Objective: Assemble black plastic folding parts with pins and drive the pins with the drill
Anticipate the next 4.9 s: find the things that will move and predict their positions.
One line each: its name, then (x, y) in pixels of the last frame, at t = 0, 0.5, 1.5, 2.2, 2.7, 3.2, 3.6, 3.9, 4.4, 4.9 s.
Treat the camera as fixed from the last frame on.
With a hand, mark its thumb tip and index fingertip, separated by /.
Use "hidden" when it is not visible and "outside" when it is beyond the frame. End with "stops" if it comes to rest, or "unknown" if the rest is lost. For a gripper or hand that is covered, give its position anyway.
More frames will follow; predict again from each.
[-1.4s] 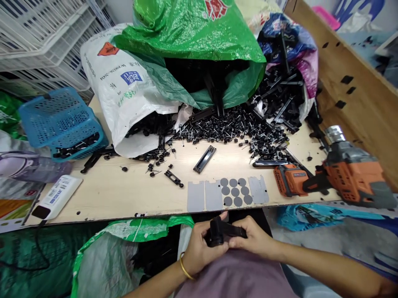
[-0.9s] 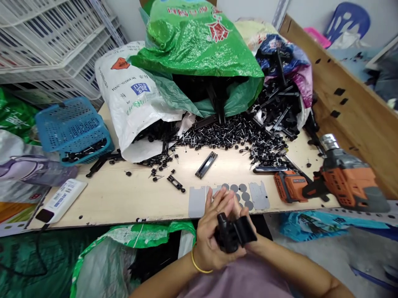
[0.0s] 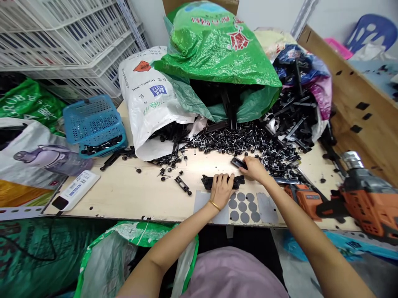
black folding plastic assembly: (223, 181) (227, 156) stops
black plastic channel piece: (240, 165) (250, 174) (238, 193) (240, 193) (239, 193) (238, 193) (238, 192) (239, 192) (239, 190) (232, 188)
short black ball-end link: hidden hidden (229, 189) (231, 189) (230, 189) (230, 191) (230, 187) (234, 188) (234, 186) (220, 180)
left hand: (236, 190)/(234, 173) (235, 160)/(235, 147) (228, 192)/(230, 180) (233, 191)/(234, 184) (232, 192)/(234, 183) (233, 192)/(233, 185) (234, 189)/(237, 183) (234, 188)/(237, 180) (235, 188)/(238, 180) (224, 190)/(229, 174)
right hand: (241, 168)/(243, 163) (254, 178)/(253, 170) (239, 198)/(238, 186) (241, 200)/(236, 186) (239, 200)/(236, 185) (239, 199)/(236, 184) (240, 199)/(237, 184) (240, 198)/(238, 183) (241, 199)/(239, 181) (261, 160)/(263, 151)

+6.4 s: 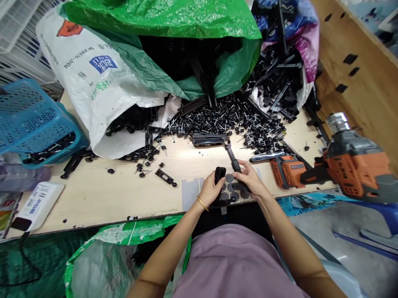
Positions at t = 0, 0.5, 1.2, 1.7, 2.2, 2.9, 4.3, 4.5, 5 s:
black plastic channel piece: (220, 175) (224, 184) (233, 195) (229, 191) (216, 180) stops
long black forked arm: (235, 164) (242, 160) (249, 173) (250, 179) (243, 182) (243, 182) (243, 182) (243, 182) (247, 182)
left hand: (225, 178)/(224, 177) (228, 190)/(228, 181) (227, 204)/(231, 186) (223, 196)/(230, 187) (209, 171)/(217, 162) (179, 142)/(179, 135) (173, 159)/(167, 152) (168, 151)/(166, 145) (196, 177)/(192, 171)
right hand: (235, 172)/(237, 166) (235, 162)/(230, 170) (242, 174)/(241, 184) (241, 182)/(239, 190) (248, 144)/(244, 143) (252, 137)/(250, 134) (244, 170)/(241, 167) (241, 175)/(240, 172) (235, 182)/(230, 177)

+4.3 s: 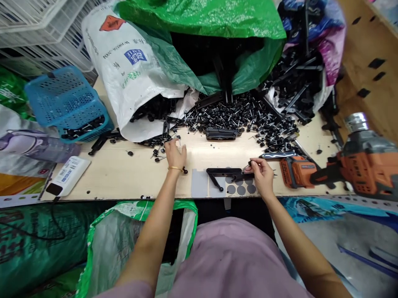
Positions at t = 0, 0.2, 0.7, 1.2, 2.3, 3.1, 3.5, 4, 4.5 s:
black plastic channel piece: (224, 171) (224, 171) (225, 171) (226, 171) (229, 171) (235, 172) (234, 194) (242, 201) (223, 149)
long black forked arm: (248, 175) (248, 175) (255, 175) (255, 175) (257, 173) (263, 176) (254, 203) (258, 193) (232, 149)
left hand: (186, 147)/(182, 140) (182, 140)/(181, 135) (207, 165)/(204, 159) (210, 174)/(211, 169) (232, 190)/(231, 167) (233, 183)/(241, 162) (234, 199)/(244, 185) (261, 220)/(249, 177) (238, 159)/(239, 142)
right hand: (254, 163)/(251, 161) (250, 167)/(249, 165) (244, 174)/(239, 169) (243, 181)/(240, 169) (242, 179)/(237, 169) (245, 180)/(242, 165) (257, 203)/(264, 199) (263, 187)/(233, 167) (240, 121)/(239, 115)

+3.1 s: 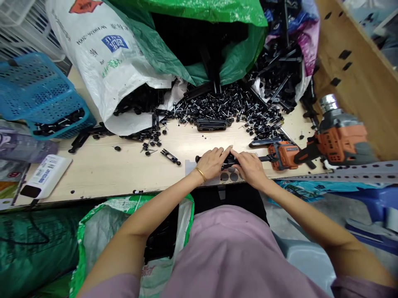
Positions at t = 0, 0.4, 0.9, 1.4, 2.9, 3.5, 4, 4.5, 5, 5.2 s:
black plastic channel piece: (226, 159) (227, 178) (233, 177) (214, 139) (216, 136) stops
long black forked arm: (252, 160) (246, 184) (248, 167) (222, 137) (217, 133) stops
black plastic channel piece: hidden hidden hidden hidden (237, 156) (229, 162) stops
short black ball-end link: hidden hidden hidden hidden (210, 159) (218, 159) (220, 159) stops
left hand: (225, 169)/(231, 148) (226, 181)/(235, 167) (250, 188)/(237, 153) (228, 147)/(229, 131) (212, 162)/(213, 154) (219, 162)/(219, 155) (221, 161)/(221, 155) stops
right hand: (235, 165)/(232, 151) (247, 183)/(253, 180) (251, 162)/(223, 149) (228, 110)/(227, 104) (237, 161)/(236, 149) (230, 167)/(226, 153) stops

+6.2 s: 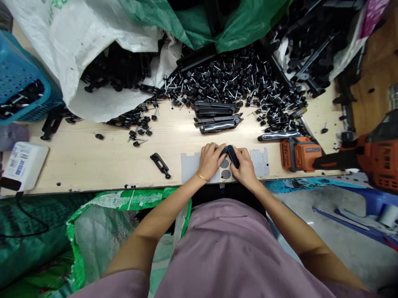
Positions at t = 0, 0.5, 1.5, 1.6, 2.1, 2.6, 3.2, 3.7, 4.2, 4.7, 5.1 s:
black plastic channel piece: (233, 156) (233, 155) (231, 155) (231, 155) (230, 155) (232, 163) (220, 148) (222, 161) (226, 175) (225, 175) (226, 186)
long black forked arm: hidden hidden hidden hidden hidden hidden (239, 157) (257, 145) (251, 144) (252, 146) (246, 154)
left hand: (225, 153)/(226, 144) (227, 150)/(227, 142) (226, 154)/(227, 142) (225, 154)/(227, 143) (224, 155)/(226, 143) (231, 163)/(238, 161) (219, 153)/(222, 146) (229, 169)/(227, 159) (233, 182)/(234, 172) (232, 182)/(233, 173) (231, 193)/(233, 177)
right hand: (233, 163)/(230, 145) (233, 162)/(232, 142) (233, 161)/(231, 141) (233, 162)/(231, 142) (231, 162)/(229, 143) (281, 77)/(285, 69) (252, 149)/(250, 150) (246, 147)/(248, 150) (243, 147)/(236, 159) (245, 148)/(235, 161) (239, 155)/(232, 172)

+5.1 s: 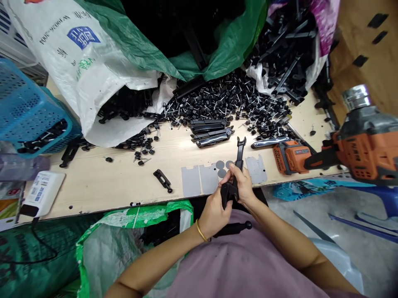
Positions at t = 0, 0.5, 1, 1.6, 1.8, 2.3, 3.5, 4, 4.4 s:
black plastic channel piece: (225, 195) (226, 197) (227, 194) (226, 196) (225, 193) (225, 186) (213, 163) (218, 164) (220, 165)
short black ball-end link: hidden hidden hidden hidden hidden hidden (202, 173) (205, 177) (210, 183)
long black forked arm: (239, 162) (240, 162) (235, 160) (238, 157) (236, 155) (234, 154) (244, 166) stops
left hand: (230, 200)/(231, 185) (229, 202)/(233, 195) (231, 198)/(235, 189) (227, 199)/(230, 183) (226, 197)/(228, 182) (225, 191)/(227, 180) (171, 133)/(172, 127) (204, 158)/(208, 150) (216, 169)/(218, 161)
right hand: (231, 163)/(227, 180) (232, 172)/(233, 180) (226, 166)/(228, 180) (226, 165)/(226, 181) (225, 164)/(224, 179) (225, 158)/(227, 171) (252, 131)/(251, 127) (231, 170)/(232, 157) (227, 172)/(228, 161)

